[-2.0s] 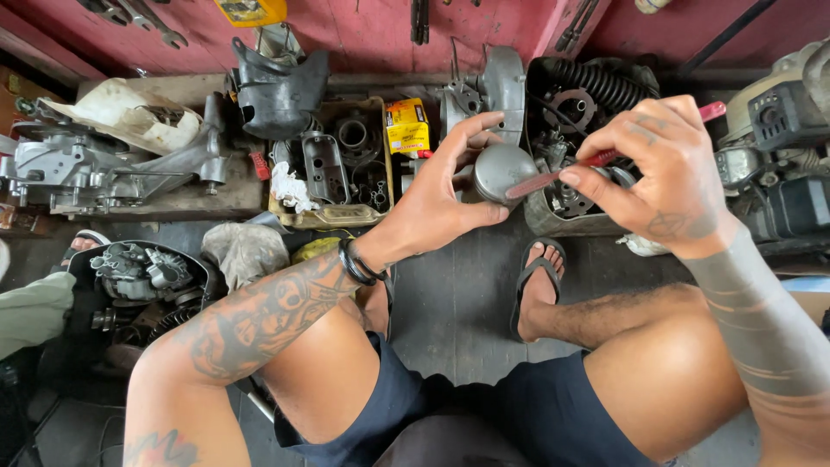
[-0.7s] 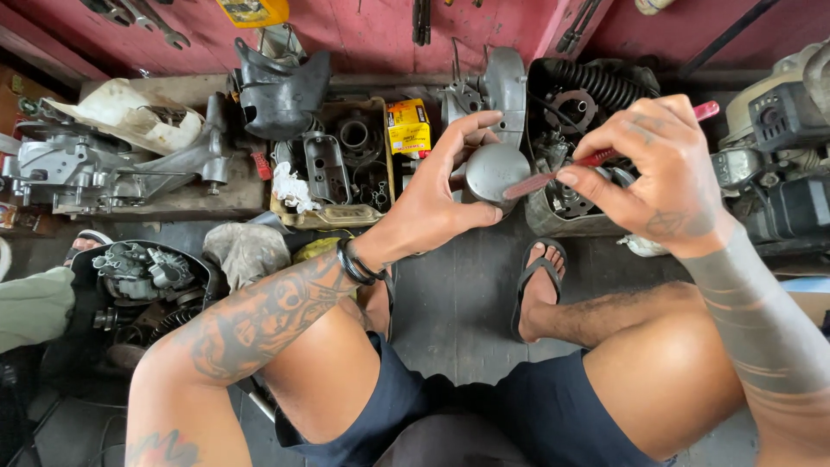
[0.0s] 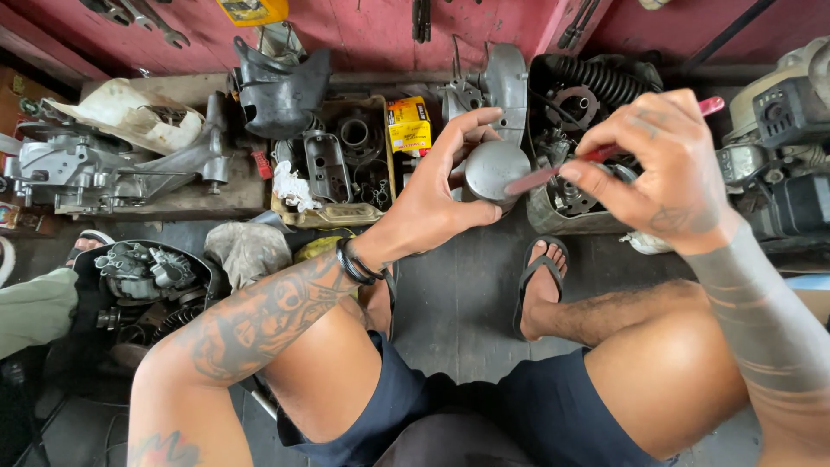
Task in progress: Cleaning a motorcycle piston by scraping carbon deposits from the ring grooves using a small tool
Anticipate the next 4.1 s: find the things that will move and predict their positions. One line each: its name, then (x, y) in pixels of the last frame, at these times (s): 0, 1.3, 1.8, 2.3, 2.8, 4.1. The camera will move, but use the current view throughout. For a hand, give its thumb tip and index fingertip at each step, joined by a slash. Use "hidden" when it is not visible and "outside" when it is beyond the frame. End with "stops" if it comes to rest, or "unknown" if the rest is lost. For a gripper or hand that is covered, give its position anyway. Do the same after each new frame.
red-handled scraping tool: (611, 149) (607, 155) (620, 137) (596, 158) (619, 131) (619, 132)
right hand: (564, 166)/(586, 159) (565, 177)/(583, 163) (582, 153)/(605, 144) (557, 186)/(572, 172) (588, 154)/(602, 140) (586, 152)/(601, 139)

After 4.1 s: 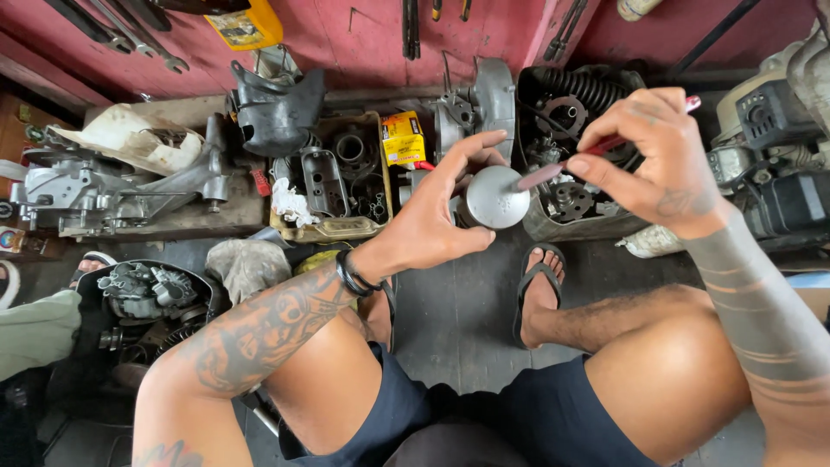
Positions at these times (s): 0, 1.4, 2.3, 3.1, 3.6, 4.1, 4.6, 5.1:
red-handled scraping tool: (604, 147) (597, 161) (604, 151) (594, 161) (578, 177) (604, 147) (583, 177) (607, 151)
left hand: (484, 237)/(502, 138) (487, 242)/(500, 139) (491, 238)/(507, 171) (490, 239)/(507, 172) (490, 241)/(509, 170) stops
right hand: (574, 166)/(588, 153) (561, 184)/(578, 172) (573, 171)/(587, 161) (559, 186)/(575, 176) (546, 202)/(556, 187) (570, 166)/(585, 159) (550, 201)/(564, 187) (573, 171)/(588, 164)

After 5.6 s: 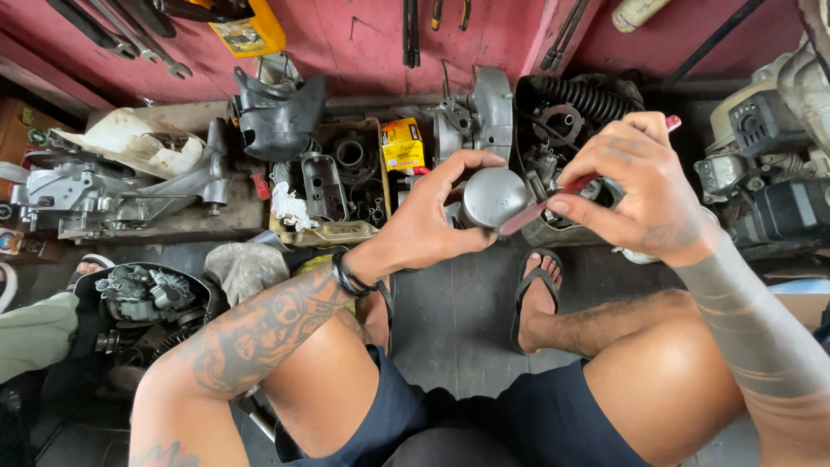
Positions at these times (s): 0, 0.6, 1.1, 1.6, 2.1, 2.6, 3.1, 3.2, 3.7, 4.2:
silver motorcycle piston: (493, 198) (490, 197) (492, 196) (490, 194) (486, 198) (483, 193) (496, 209) (498, 213) stops
red-handled scraping tool: (586, 178) (600, 160) (589, 176) (603, 148) (584, 170) (606, 139) (593, 174) (585, 184) (609, 155) (582, 186)
left hand: (489, 237)/(500, 167) (484, 237)/(499, 165) (487, 234)/(500, 163) (484, 234)/(497, 161) (479, 238)/(495, 165) (478, 233)/(490, 158) (488, 248)/(504, 170) (493, 250)/(508, 178) (496, 254)/(519, 185) (493, 245)/(514, 183)
right hand: (555, 204)/(567, 190) (564, 180)/(581, 173) (553, 200)/(569, 189) (564, 166)/(583, 158) (547, 195)/(565, 181) (575, 158)/(589, 146) (569, 195)/(580, 182) (561, 209)/(574, 197) (569, 173)/(587, 164) (539, 211)/(557, 194)

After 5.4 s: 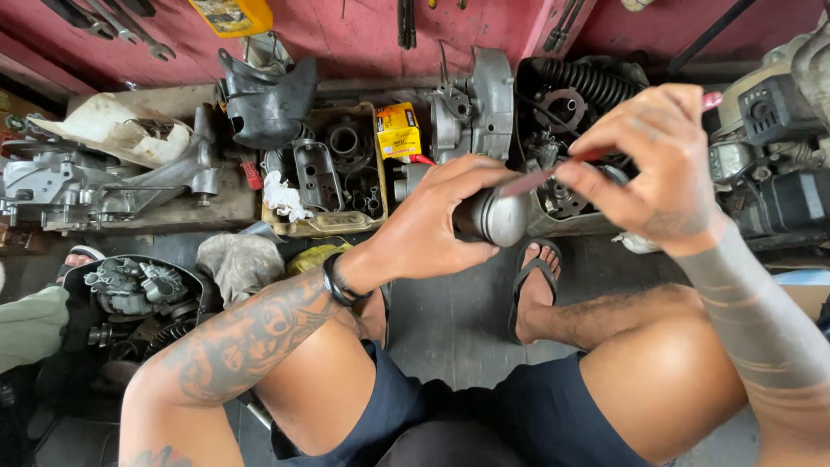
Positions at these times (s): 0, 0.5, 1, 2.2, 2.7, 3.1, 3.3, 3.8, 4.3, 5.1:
silver motorcycle piston: (494, 214) (493, 214) (494, 216) (492, 215) (489, 213) (488, 210) (487, 206) stops
red-handled scraping tool: (607, 148) (574, 185) (599, 150) (596, 155) (588, 165) (579, 179) (583, 175) (588, 176) stops
left hand: (489, 251)/(514, 183) (504, 239)/(515, 181) (488, 249)/(512, 180) (487, 251)/(513, 182) (484, 249)/(510, 180) (486, 248)/(510, 176) (481, 243)/(506, 174) (478, 239)/(503, 166) (480, 234)/(504, 161) (479, 242)/(506, 166)
right hand: (553, 170)/(580, 158) (533, 216)/(548, 196) (554, 171)/(573, 159) (552, 177)/(569, 166) (540, 188)/(562, 173) (535, 206)/(553, 189) (535, 203)/(554, 187) (540, 206)/(559, 188) (540, 203)/(561, 184) (545, 196)/(561, 182)

